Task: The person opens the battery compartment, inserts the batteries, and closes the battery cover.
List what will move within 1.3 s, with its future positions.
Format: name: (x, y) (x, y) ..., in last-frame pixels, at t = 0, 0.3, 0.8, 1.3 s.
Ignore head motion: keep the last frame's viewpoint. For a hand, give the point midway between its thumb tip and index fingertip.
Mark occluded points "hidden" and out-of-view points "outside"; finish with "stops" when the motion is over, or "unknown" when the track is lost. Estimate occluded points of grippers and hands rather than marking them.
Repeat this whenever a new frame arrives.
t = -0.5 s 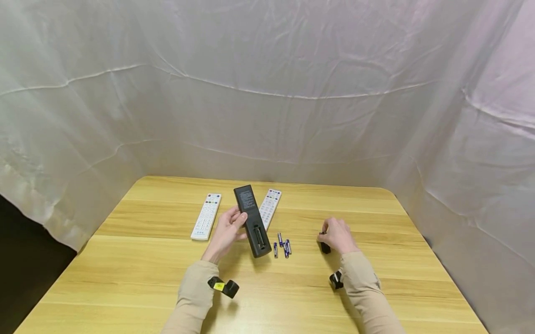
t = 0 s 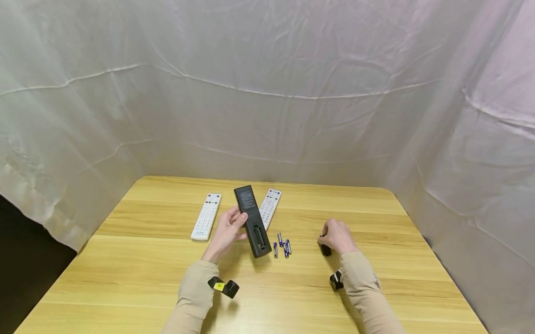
right hand: (324, 239) (325, 239) (324, 239) (314, 233)

